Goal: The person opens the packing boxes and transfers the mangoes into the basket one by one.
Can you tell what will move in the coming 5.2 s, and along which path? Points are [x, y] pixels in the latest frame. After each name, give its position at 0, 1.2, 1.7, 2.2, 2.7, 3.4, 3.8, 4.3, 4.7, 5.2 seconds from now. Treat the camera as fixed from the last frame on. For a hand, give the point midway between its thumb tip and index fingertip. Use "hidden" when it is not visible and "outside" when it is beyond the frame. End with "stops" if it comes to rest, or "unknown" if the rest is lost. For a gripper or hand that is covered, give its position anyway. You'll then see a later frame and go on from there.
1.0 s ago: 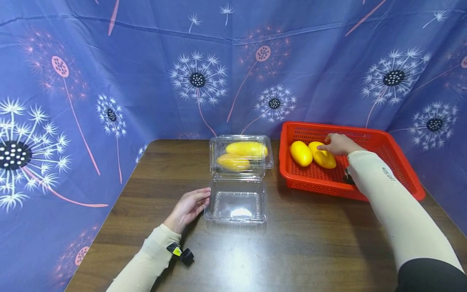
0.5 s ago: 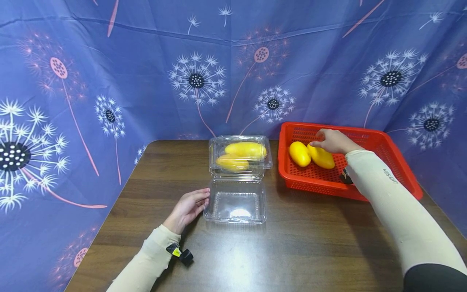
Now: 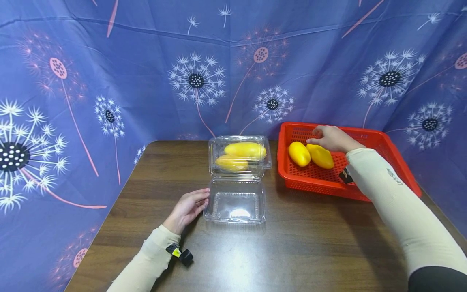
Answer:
right hand: [315, 138] [305, 141] [299, 148] [294, 154] [287, 162] [274, 179] [267, 194] [269, 194] [268, 200] [266, 200]

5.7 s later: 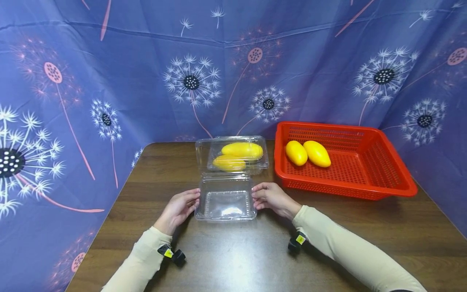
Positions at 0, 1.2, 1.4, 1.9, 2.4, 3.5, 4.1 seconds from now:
empty clear plastic clamshell box: [225, 191] [180, 187] [175, 190] [170, 186] [169, 186] [163, 184] [163, 184]
left hand: [203, 194] [160, 191] [153, 191] [142, 190] [139, 189] [139, 179] [149, 170]
right hand: [256, 195] [209, 192] [203, 190] [192, 187] [191, 188] [200, 182] [206, 179]

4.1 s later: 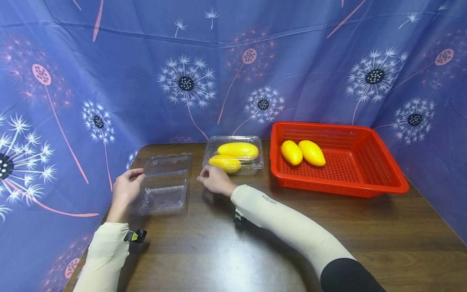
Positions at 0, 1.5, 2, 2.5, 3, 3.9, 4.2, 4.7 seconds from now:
clear clamshell box with two mangoes: [233, 155] [233, 155] [233, 155] [233, 155] [233, 156] [229, 159] [227, 163] [225, 170]
left hand: [144, 172] [192, 155] [201, 154] [206, 154] [211, 158] [209, 171] [205, 173] [203, 188]
right hand: [202, 180] [229, 150] [242, 146] [250, 148] [252, 150] [249, 158] [247, 165] [247, 175]

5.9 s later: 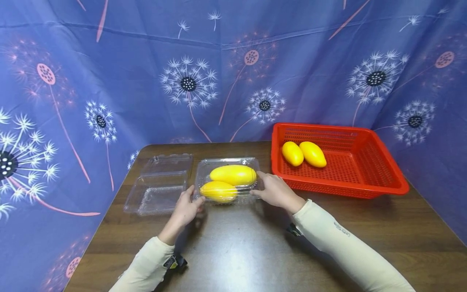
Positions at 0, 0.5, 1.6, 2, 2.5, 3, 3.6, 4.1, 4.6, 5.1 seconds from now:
left hand: [201, 193] [200, 198] [224, 206] [237, 205] [248, 202] [251, 202] [255, 202] stops
right hand: [258, 183] [262, 193] [263, 199] [262, 201] [262, 201] [262, 201] [261, 200] [261, 198] stops

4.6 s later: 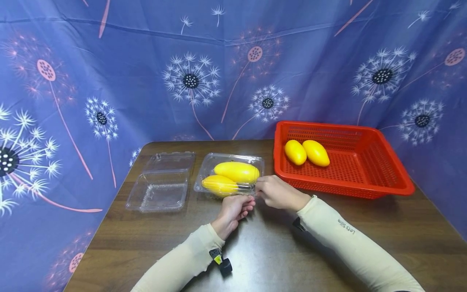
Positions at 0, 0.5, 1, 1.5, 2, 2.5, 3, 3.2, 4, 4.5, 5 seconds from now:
left hand: [258, 200] [257, 199] [260, 198] [260, 196] [262, 199] [260, 198] [249, 195] [245, 195] [223, 192] stops

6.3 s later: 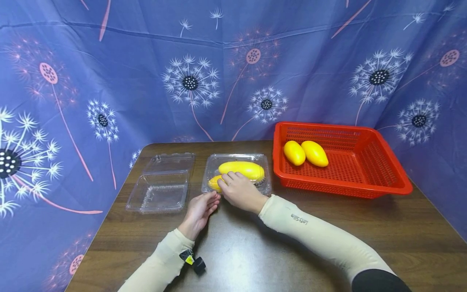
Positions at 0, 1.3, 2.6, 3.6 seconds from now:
left hand: [221, 195] [222, 196] [215, 196] [211, 189]
right hand: [225, 186] [225, 164] [248, 153] [255, 147]

